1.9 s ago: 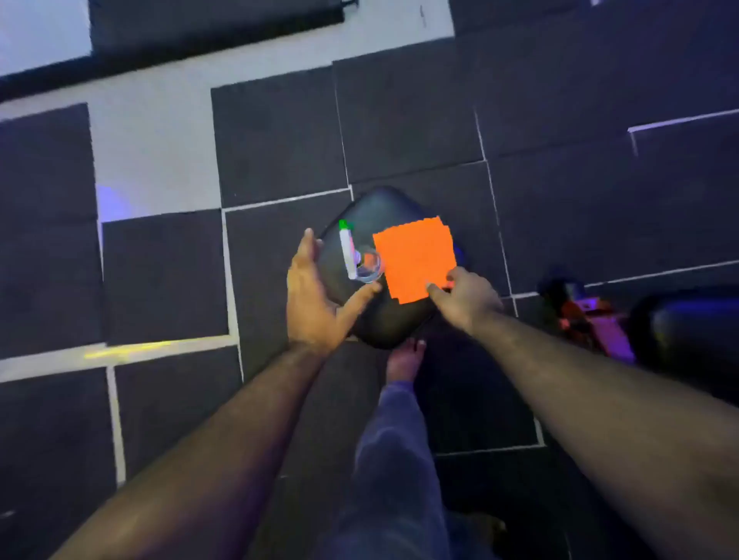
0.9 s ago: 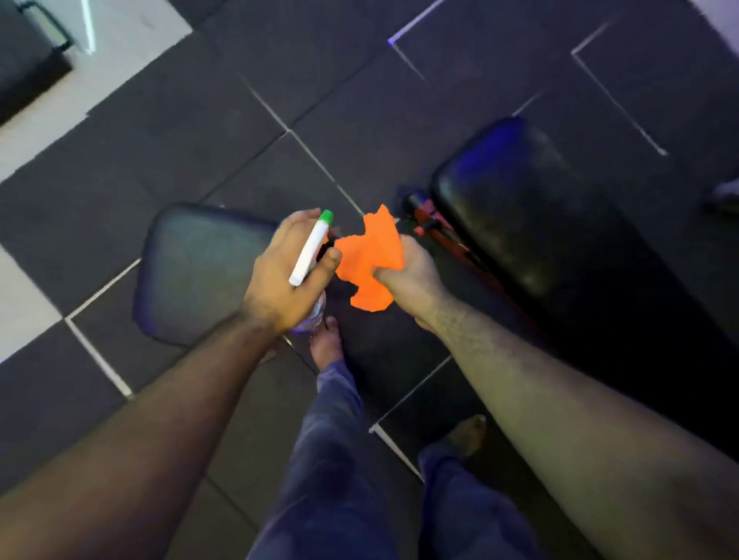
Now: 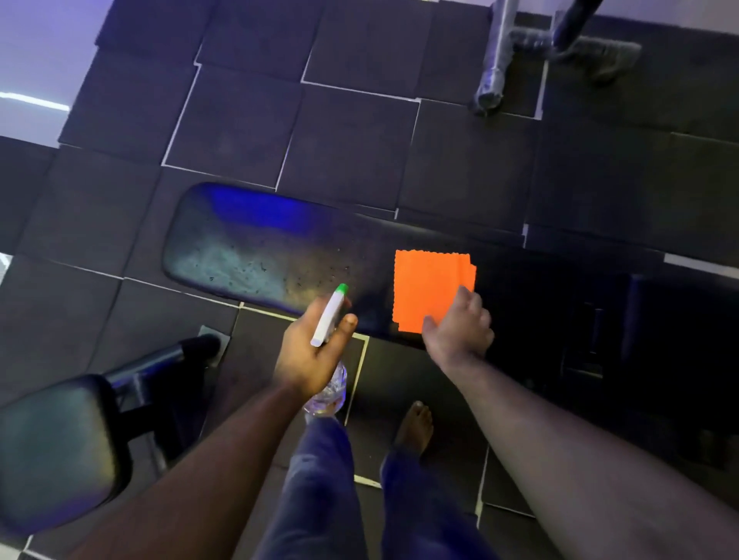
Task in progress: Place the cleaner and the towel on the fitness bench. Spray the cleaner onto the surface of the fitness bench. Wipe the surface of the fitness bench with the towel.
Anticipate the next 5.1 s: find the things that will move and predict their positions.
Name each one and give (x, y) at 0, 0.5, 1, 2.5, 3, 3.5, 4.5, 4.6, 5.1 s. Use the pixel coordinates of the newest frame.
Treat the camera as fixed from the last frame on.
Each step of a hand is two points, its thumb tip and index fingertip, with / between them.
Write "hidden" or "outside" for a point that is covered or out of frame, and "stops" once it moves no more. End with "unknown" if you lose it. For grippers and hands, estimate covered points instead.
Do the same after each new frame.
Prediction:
clear spray bottle with white and green nozzle: (328, 369) (215, 360) (183, 326) (241, 353) (290, 312) (302, 379) (440, 269) (432, 273) (432, 273)
orange towel: (432, 289) (441, 285) (441, 285) (441, 285) (441, 285) (435, 293) (483, 355) (468, 357) (273, 322)
left hand: (348, 313)/(344, 303) (211, 284)/(222, 308) (178, 250)/(184, 272) (277, 290)/(259, 297) (333, 258)/(302, 266) (348, 327)/(328, 328) (462, 280)/(432, 218) (434, 304)/(406, 237) (259, 320)/(263, 310)
right hand: (426, 318)/(459, 291) (287, 297)/(281, 253) (271, 294)/(272, 243) (333, 304)/(328, 260) (366, 312)/(364, 268) (409, 282)/(418, 245) (491, 355)/(507, 339) (469, 357)/(480, 337) (298, 316)/(304, 291)

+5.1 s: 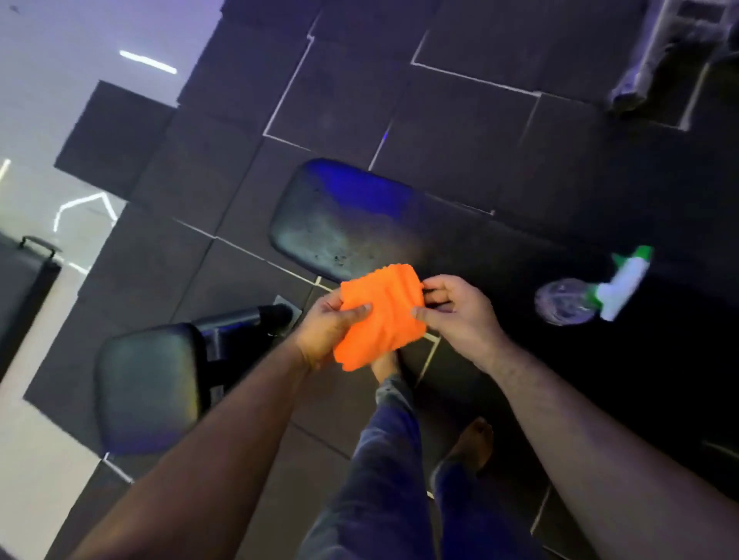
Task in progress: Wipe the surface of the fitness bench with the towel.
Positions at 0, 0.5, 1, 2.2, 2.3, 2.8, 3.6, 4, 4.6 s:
orange towel: (380, 315) (302, 234) (308, 236) (331, 194) (319, 208) (329, 214) (380, 215) (370, 227) (395, 258)
left hand: (372, 312)/(376, 302) (318, 267)/(312, 250) (322, 246)/(301, 210) (358, 198)/(341, 167) (339, 219)/(331, 182) (344, 233)/(343, 192) (405, 238)/(409, 194) (399, 241)/(390, 198) (425, 284)/(419, 234)
right hand: (414, 316)/(422, 290) (370, 247)/(387, 218) (386, 242)/(400, 205) (387, 245)/(403, 208) (387, 244)/(403, 208) (386, 244)/(402, 205) (427, 286)/(462, 256) (426, 287)/(461, 258) (448, 319)/(484, 297)

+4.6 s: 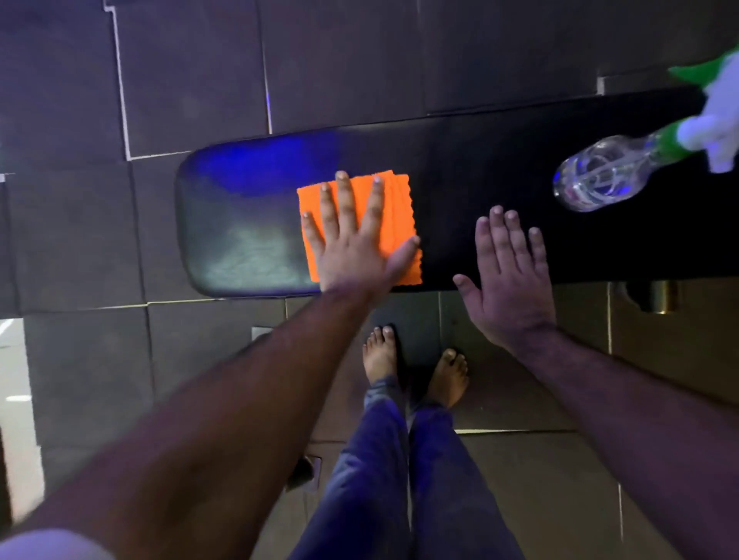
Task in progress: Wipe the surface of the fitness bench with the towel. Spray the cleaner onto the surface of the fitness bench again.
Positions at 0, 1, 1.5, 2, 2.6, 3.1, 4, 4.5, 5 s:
clear spray bottle with white and green nozzle: (635, 159) (635, 159) (635, 159) (617, 236) (588, 386) (688, 386) outside (637, 293) (569, 188)
orange towel: (360, 230) (412, 243) (490, 246) (468, 220) (462, 218) (461, 214) (461, 214) (454, 218) (457, 204)
left hand: (413, 242)/(373, 184) (418, 273)/(430, 221) (509, 294)/(521, 224) (519, 263)/(512, 177) (516, 283)/(538, 209) (601, 275)/(663, 201) (597, 239)/(616, 160) (523, 238)/(503, 168) (571, 271)/(539, 187)
right hand: (462, 270)/(493, 220) (515, 291)/(544, 228) (601, 188)/(691, 155) (631, 224)/(651, 156) (600, 321)/(605, 315) (715, 311)/(729, 304) outside (613, 227)/(611, 217) (568, 154)/(590, 87)

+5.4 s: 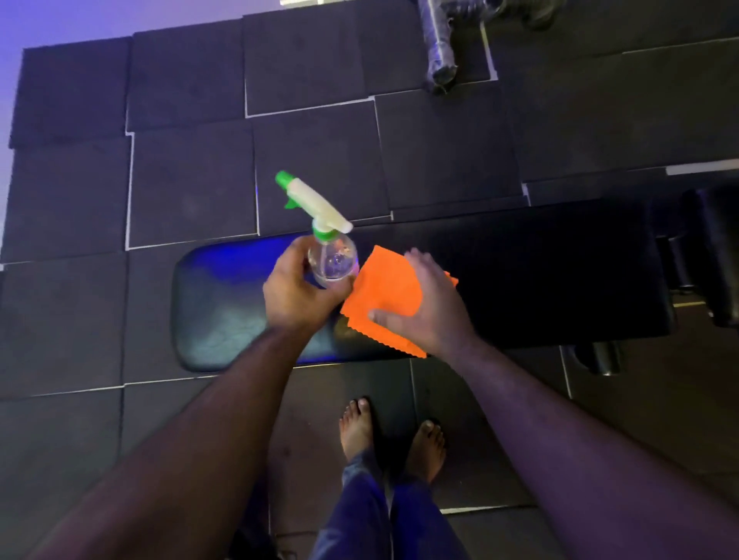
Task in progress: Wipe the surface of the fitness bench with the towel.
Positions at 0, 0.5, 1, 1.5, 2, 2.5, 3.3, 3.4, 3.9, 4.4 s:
clear spray bottle with white and green nozzle: (330, 245) (299, 247) stops
orange towel: (394, 300) (397, 293) (456, 309) (515, 304) (607, 298) (633, 291) (618, 282) (617, 244) (614, 237) (597, 247)
left hand: (352, 278)/(322, 250) (325, 292)/(281, 248) (407, 288)/(392, 248) (461, 298)/(443, 245) (455, 301)/(437, 246) stops
right hand: (371, 317)/(408, 259) (375, 317)/(392, 275) (436, 323)/(464, 287) (493, 313)/(534, 286) (581, 295)/(623, 278) (614, 279)/(657, 268) (588, 270)/(627, 249) (591, 230)/(630, 212) (590, 218)/(629, 203) (569, 237)/(606, 214)

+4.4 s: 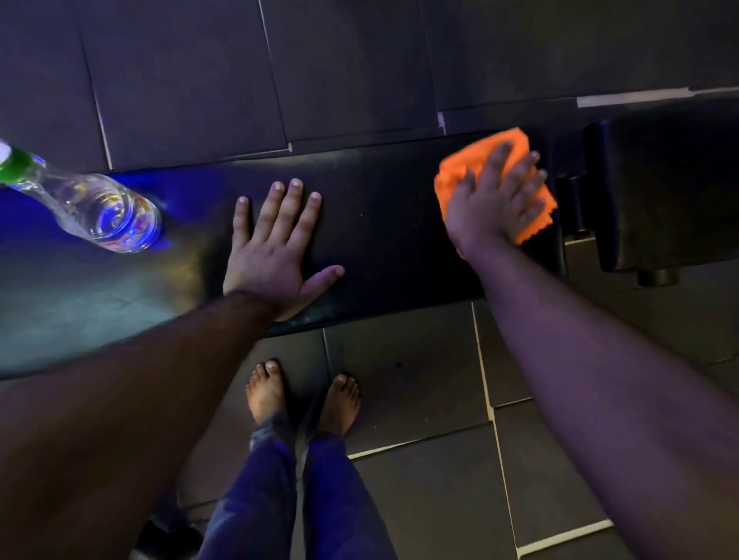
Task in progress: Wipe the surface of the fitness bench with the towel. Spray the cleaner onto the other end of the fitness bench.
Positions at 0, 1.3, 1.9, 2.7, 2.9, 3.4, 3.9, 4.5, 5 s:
clear spray bottle with white and green nozzle: (83, 206) (83, 206) (84, 192) (464, 238) (536, 226) (575, 180) (673, 139) (672, 196) (613, 198)
orange towel: (494, 191) (308, 217) (210, 279) (477, 208) stops
left hand: (337, 263)/(310, 193) (231, 312)/(203, 257) (69, 172)/outside (607, 166)/(546, 185) (684, 167)/(612, 186) (701, 140)/(642, 157) outside outside (728, 172)/(688, 178)
right hand: (468, 177)/(510, 148) (296, 209)/(312, 160) (264, 311)/(277, 272) (589, 267)/(631, 242) (638, 267)/(684, 231) (633, 274)/(681, 235) (656, 270)/(693, 237) (646, 282)/(691, 242) (655, 281)/(694, 240)

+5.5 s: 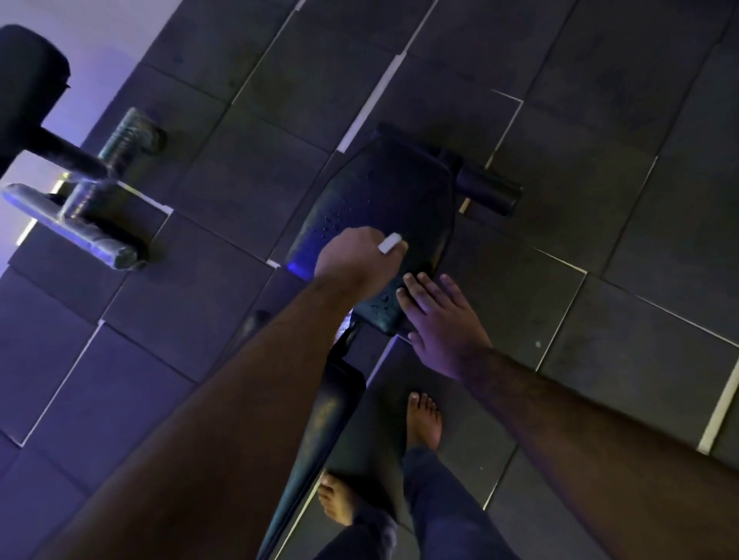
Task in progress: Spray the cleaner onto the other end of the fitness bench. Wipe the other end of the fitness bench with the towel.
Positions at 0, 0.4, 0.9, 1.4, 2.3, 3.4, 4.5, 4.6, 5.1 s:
clear spray bottle with white and green nozzle: (349, 318) (177, 455) outside outside hidden hidden hidden hidden hidden
orange towel: outside outside outside outside (327, 318) (377, 246) (329, 209) (317, 213) (297, 231)
left hand: (404, 238)/(378, 263) (122, 399)/(151, 412) outside outside (287, 350)/(298, 330) (355, 308)/(333, 276) (365, 315)/(333, 277) (367, 314)/(332, 276) (345, 315)/(302, 279)
right hand: (413, 332)/(406, 289) (289, 428)/(282, 396) outside/(151, 532) outside/(174, 556) (359, 325)/(368, 280) (387, 243)/(405, 201) (331, 202)/(334, 161) (320, 213)/(320, 175) (306, 229)/(295, 197)

